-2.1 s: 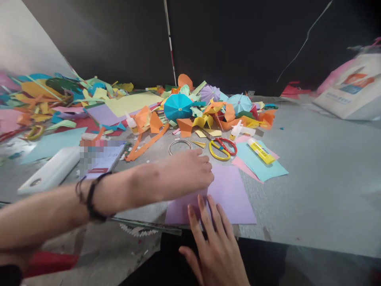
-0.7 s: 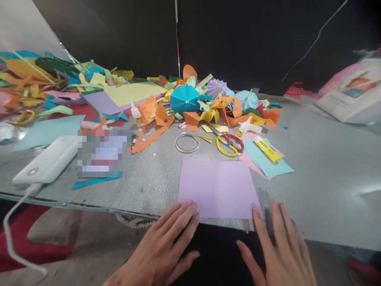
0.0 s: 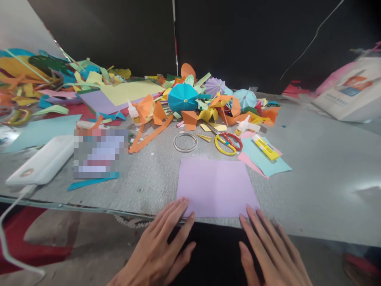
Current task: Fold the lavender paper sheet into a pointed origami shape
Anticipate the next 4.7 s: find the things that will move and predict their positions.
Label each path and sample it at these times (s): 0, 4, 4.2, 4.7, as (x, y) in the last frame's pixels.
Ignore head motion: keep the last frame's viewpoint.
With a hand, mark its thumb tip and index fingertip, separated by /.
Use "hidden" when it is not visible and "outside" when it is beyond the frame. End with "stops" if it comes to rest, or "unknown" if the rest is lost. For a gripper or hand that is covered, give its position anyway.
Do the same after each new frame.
lavender paper sheet: (217, 187) (218, 204) (211, 216) (224, 192)
left hand: (184, 237)/(196, 218) (260, 186)/(244, 181) (250, 169)/(226, 164) (212, 155)/(209, 158)

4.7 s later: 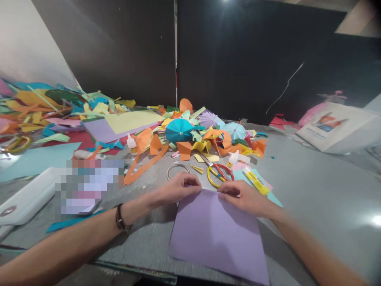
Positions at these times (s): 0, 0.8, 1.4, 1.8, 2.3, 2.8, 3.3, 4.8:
lavender paper sheet: (217, 230) (213, 223) (214, 215) (212, 223) (206, 234) (204, 239) (212, 231) (216, 226)
left hand: (204, 191)/(201, 194) (202, 191)/(202, 193) (201, 187)/(200, 190) (198, 195)/(200, 198) (198, 199)/(200, 196) (199, 201)/(200, 199) (199, 198)/(197, 195) (200, 197)/(201, 201)
right hand: (220, 195)/(219, 201) (223, 189)/(219, 183) (226, 181)/(228, 178) (223, 187)/(224, 183) (219, 195)/(219, 192) (219, 195)/(222, 195) (226, 190)/(229, 190) (227, 186)/(227, 187)

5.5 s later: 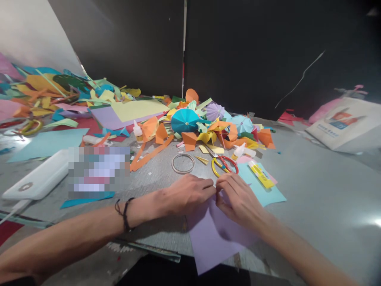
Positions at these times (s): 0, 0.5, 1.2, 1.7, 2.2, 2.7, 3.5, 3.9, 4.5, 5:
lavender paper sheet: (220, 230) (217, 221) (216, 217) (215, 225) (214, 214) (203, 197) (214, 162) (223, 163) (217, 199) (214, 228)
left hand: (205, 192)/(204, 201) (200, 184)/(201, 193) (204, 183)/(203, 190) (205, 189)/(204, 198) (199, 180)/(198, 191) (192, 170)/(194, 178) (194, 152)/(191, 151) (190, 170)/(201, 164) (199, 176)/(192, 184) (206, 192)/(205, 186)
right hand: (219, 190)/(217, 193) (226, 187)/(224, 191) (223, 185)/(220, 186) (220, 191)/(218, 197) (228, 185)/(224, 187) (242, 175)/(242, 177) (240, 172)/(240, 155) (230, 180)/(226, 174) (238, 177)/(236, 160) (212, 197)/(212, 200)

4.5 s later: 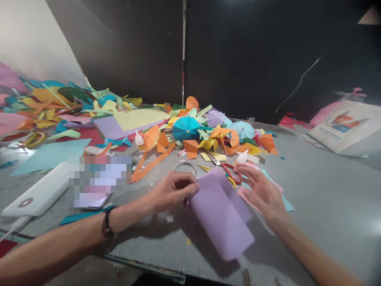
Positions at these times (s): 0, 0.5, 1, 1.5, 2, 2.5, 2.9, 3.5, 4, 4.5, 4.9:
lavender paper sheet: (221, 212) (221, 245) (242, 249) (241, 261) (238, 263) (233, 257) stops
left hand: (202, 187)/(195, 196) (210, 204)/(209, 197) (225, 217)/(211, 225) (222, 218)/(212, 227) (220, 218)/(213, 228) (217, 211)/(211, 219) stops
right hand: (243, 187)/(239, 169) (216, 209)/(217, 212) (223, 205)/(225, 213) (219, 212)/(224, 222) (216, 216)/(221, 225) (217, 217)/(223, 224) (217, 216)/(223, 224) (217, 214)/(223, 224) (217, 217)/(223, 223) stops

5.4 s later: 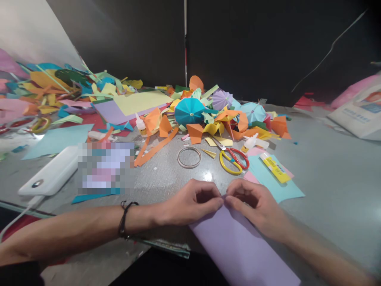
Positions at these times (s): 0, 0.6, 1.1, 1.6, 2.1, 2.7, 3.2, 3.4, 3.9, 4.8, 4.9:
lavender paper sheet: (241, 248) (239, 236) (241, 236) (238, 237) (241, 230) (240, 217) (241, 215) (242, 217) (241, 219) (239, 227) (235, 236)
left hand: (227, 203)/(218, 210) (224, 196)/(215, 207) (224, 198)/(215, 206) (223, 196)/(214, 205) (224, 189)/(213, 198) (215, 176)/(205, 184) (216, 176)/(208, 186) (215, 178)/(209, 189) (215, 175)/(207, 184) (215, 178)/(202, 186) (217, 186)/(205, 193)
right hand: (224, 195)/(229, 202) (234, 186)/(236, 190) (233, 185)/(235, 189) (234, 185)/(236, 191) (242, 179)/(242, 186) (250, 171)/(250, 179) (255, 171)/(255, 179) (256, 172)/(255, 179) (253, 171)/(252, 178) (247, 173)/(245, 178) (244, 178)/(238, 182)

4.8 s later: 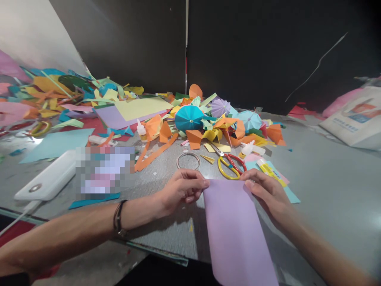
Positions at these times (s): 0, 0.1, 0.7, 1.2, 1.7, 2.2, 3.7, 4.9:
lavender paper sheet: (236, 232) (232, 240) (232, 244) (239, 241) (234, 238) (238, 238) (239, 229) (237, 207)
left hand: (213, 183)/(201, 191) (216, 191)/(204, 198) (222, 196)/(208, 207) (222, 200)/(209, 211) (223, 207)/(204, 215) (223, 211)/(203, 219) (223, 221)/(201, 228) (221, 218)/(205, 230)
right hand: (244, 178)/(242, 184) (241, 183)/(236, 188) (230, 196)/(234, 205) (231, 194)/(235, 204) (232, 193)/(235, 201) (234, 191)/(237, 199) (240, 181)/(242, 189) (248, 174)/(249, 180)

